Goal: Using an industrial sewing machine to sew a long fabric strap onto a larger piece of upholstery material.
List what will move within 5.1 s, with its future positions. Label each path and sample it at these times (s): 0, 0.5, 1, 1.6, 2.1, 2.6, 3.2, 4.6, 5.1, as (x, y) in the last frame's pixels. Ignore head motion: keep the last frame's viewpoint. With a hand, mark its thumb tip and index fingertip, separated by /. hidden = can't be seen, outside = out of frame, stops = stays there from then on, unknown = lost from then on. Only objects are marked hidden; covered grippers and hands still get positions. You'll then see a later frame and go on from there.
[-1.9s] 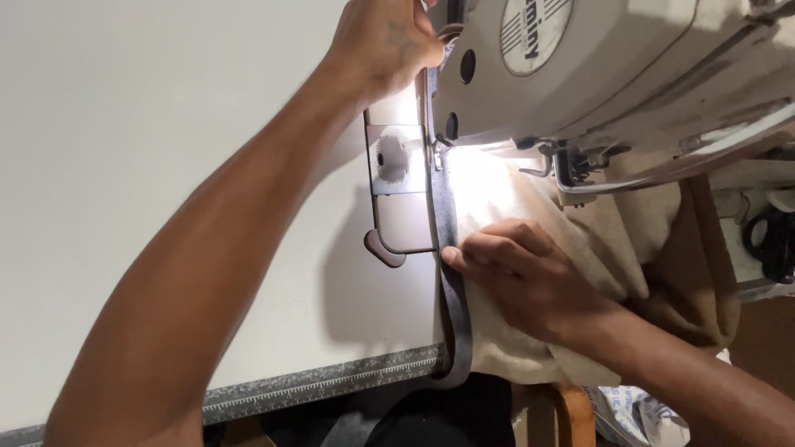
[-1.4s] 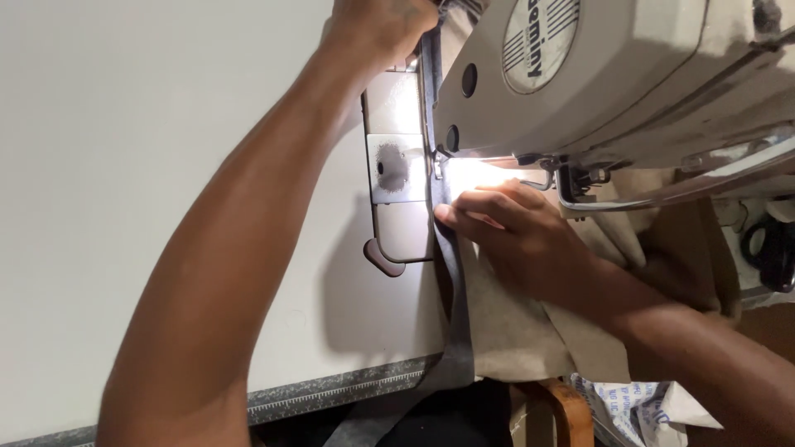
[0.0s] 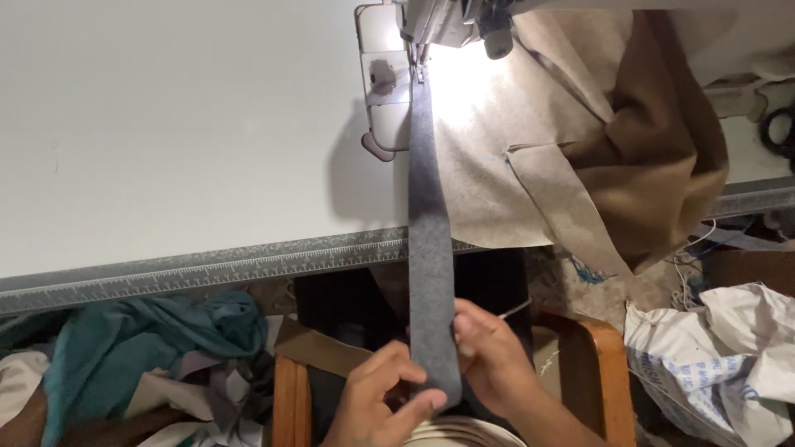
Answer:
long grey fabric strap: (430, 255) (427, 229) (440, 224) (431, 238) (405, 232) (431, 185) (437, 229) (439, 209) (448, 215)
beige and brown upholstery fabric: (578, 149) (578, 149) (578, 149) (578, 149) (572, 145) (556, 150) (554, 160) (556, 153) (564, 134)
white piping cord: (514, 309) (499, 311) (472, 301) (478, 281) (482, 265) stops
left hand: (437, 395)/(423, 381) (423, 313)/(398, 327) (428, 317)/(406, 325) (400, 208)/(405, 182) (383, 195)/(402, 171) (412, 216)/(418, 194) (386, 65)/(386, 71) outside outside
right hand: (461, 315)/(432, 304) (424, 340)/(416, 326) (436, 244)/(442, 235) (417, 245)/(438, 234) (446, 189)/(433, 155) (439, 191)/(430, 161) (446, 206)/(412, 172) (440, 167)/(406, 130) (445, 133)/(410, 101)

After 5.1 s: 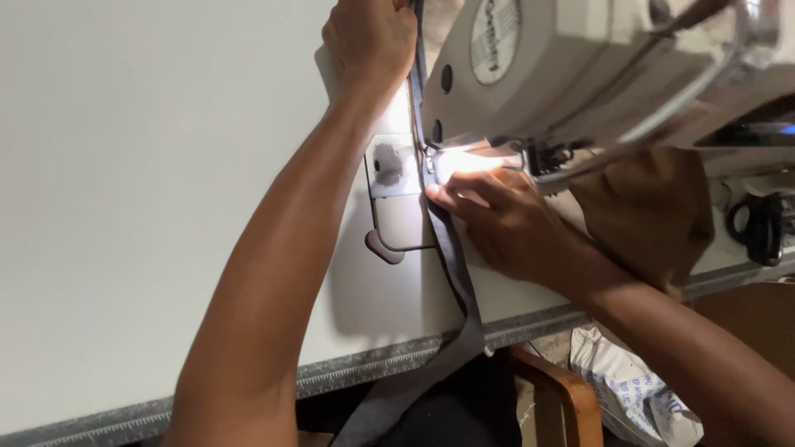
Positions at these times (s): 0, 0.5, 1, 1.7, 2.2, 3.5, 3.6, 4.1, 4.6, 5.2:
long grey fabric strap: (460, 286) (441, 366) stops
beige and brown upholstery fabric: (596, 217) (621, 253) (665, 277) (581, 268) (670, 260) (550, 154) (541, 151) (575, 221) (541, 225) (508, 206)
left hand: (400, 7)/(397, 12) (296, 154)/(278, 113) (605, 291)/(621, 221) (608, 322)/(568, 246) (587, 312)/(572, 255) (543, 300)/(557, 240) (539, 302)/(538, 238) (623, 371)/(595, 307) (574, 184)/(542, 159) (535, 132)/(503, 133)
right hand: (468, 220)/(431, 191) (692, 249)/(739, 216) (766, 308)/(758, 272) (603, 366)/(573, 344) (736, 365)/(770, 304) (587, 190)/(609, 163) (589, 187)/(617, 157) (574, 343)/(593, 332) (604, 348)/(609, 321) (654, 190)/(665, 172)

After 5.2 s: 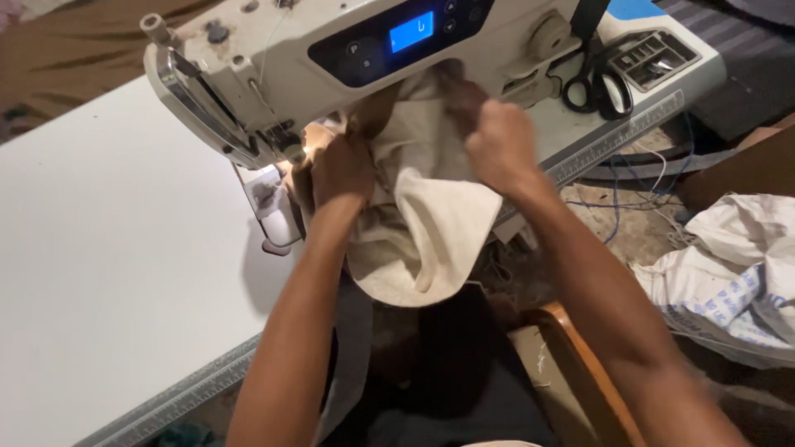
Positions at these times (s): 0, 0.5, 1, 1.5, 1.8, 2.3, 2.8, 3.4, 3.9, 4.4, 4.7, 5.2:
long grey fabric strap: (353, 335) (353, 335) (353, 335) (353, 335) (353, 335) (277, 333) (315, 360) (225, 378) (156, 342) (202, 306) (192, 279) (197, 255)
beige and brown upholstery fabric: (410, 192) (477, 180) (472, 166) (469, 152) (465, 145) (450, 177) (450, 177) (450, 177) (450, 177) (450, 177) (450, 177) (459, 181)
white piping cord: (440, 294) (440, 294) (440, 294) (440, 294) (440, 294) (440, 294) (470, 333) (435, 346) (405, 357) (384, 346) (363, 342) (368, 317)
left hand: (359, 134)/(355, 145) (437, 176)/(422, 153) (448, 292)/(428, 273) (502, 249)/(488, 214) (483, 338)/(474, 312) (377, 396)/(371, 390) (374, 395)/(345, 376) (347, 379)/(344, 391) (332, 393)/(319, 407) (269, 307)/(254, 283) (311, 263)/(309, 243) (296, 259)/(292, 243)
right hand: (470, 126)/(477, 109) (593, 206)/(588, 186) (374, 217)/(370, 191) (379, 213)/(345, 201) (364, 199)/(334, 181) (413, 339)/(402, 320) (391, 364)/(386, 361) (390, 390)/(386, 381) (351, 314)/(359, 311) (339, 320)/(353, 311) (325, 317)/(337, 307) (347, 197)/(338, 191)

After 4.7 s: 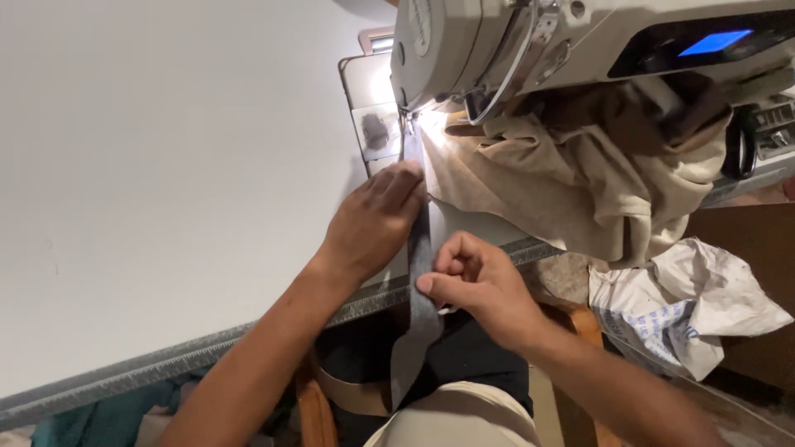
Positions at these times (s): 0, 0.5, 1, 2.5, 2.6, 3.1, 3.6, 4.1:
long grey fabric strap: (422, 255) (406, 257) (406, 255) (438, 271) (437, 271) (431, 265) (434, 271) (435, 279)
beige and brown upholstery fabric: (584, 168) (593, 168) (594, 157) (595, 181) (600, 182) (595, 171) (600, 161) (598, 177)
white piping cord: (445, 310) (463, 289) stops
left hand: (412, 206)/(420, 182) (395, 195)/(405, 177) (410, 195)/(402, 180) (421, 219)/(418, 192) (423, 219)/(419, 190) (413, 198)/(414, 177) (409, 192)/(414, 173) (406, 193)/(418, 171)
right hand: (429, 281)/(443, 273) (474, 139)/(459, 123) (463, 176)/(439, 145) (480, 201)/(432, 184) (485, 198)/(435, 183) (488, 196)/(435, 159) (469, 190)/(425, 146) (464, 202)/(445, 172)

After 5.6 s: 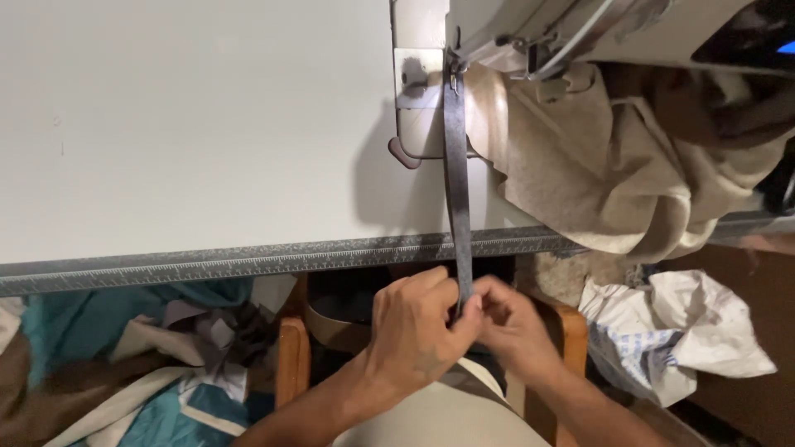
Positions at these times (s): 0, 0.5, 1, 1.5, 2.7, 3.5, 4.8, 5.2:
long grey fabric strap: (460, 223) (454, 231) (465, 217) (449, 216) (471, 206) (470, 202) (465, 211) (475, 213)
beige and brown upholstery fabric: (615, 155) (615, 155) (615, 155) (632, 157) (640, 148) (641, 149) (623, 153) (634, 153)
white piping cord: hidden (486, 297) (484, 272) (501, 250) stops
left hand: (474, 301)/(448, 312) (475, 318)/(453, 328) (449, 183)/(465, 150) (439, 158)/(453, 137) (456, 165)/(467, 147) (453, 148)/(462, 130) (447, 146)/(463, 128) (456, 141)/(468, 128)
right hand: (474, 320)/(473, 307) (471, 231)/(482, 222) (470, 232)/(487, 227) (517, 113)/(506, 94) (522, 145)/(479, 133) (514, 152)/(474, 130) (494, 146)/(475, 122) (496, 142)/(481, 123)

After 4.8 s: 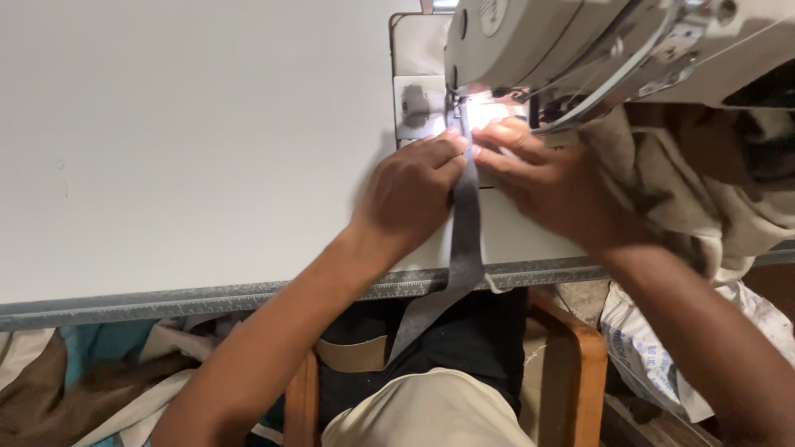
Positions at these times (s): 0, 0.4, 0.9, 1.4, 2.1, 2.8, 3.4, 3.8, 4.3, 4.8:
long grey fabric strap: (465, 248) (475, 250) (479, 254) (492, 253) (478, 246) (467, 255) (466, 266) (461, 259) (467, 249) (458, 261)
beige and brown upholstery fabric: (646, 180) (660, 181) (663, 178) (674, 179) (652, 179) (635, 188) stops
white piping cord: (496, 289) (496, 289) (496, 289) (496, 289) (496, 289) (488, 260) (513, 297) (526, 316) (494, 319) hidden
left hand: (446, 178)/(464, 159) (456, 173)/(469, 159) (462, 154)/(478, 144) (486, 167)/(495, 150) (460, 162)/(471, 148) (442, 262)/(438, 245) (475, 405)/(468, 397) (479, 350)/(462, 342) (485, 358)/(461, 358) (448, 222)/(451, 203)
right hand: (498, 177)/(477, 154) (500, 173)/(484, 154) (504, 164)/(490, 142) (510, 167)/(504, 152) (495, 156)/(483, 130) (514, 293)/(507, 268) (498, 331)/(481, 314) (477, 352)/(471, 343) (482, 290)/(498, 287) (471, 290)/(488, 282)

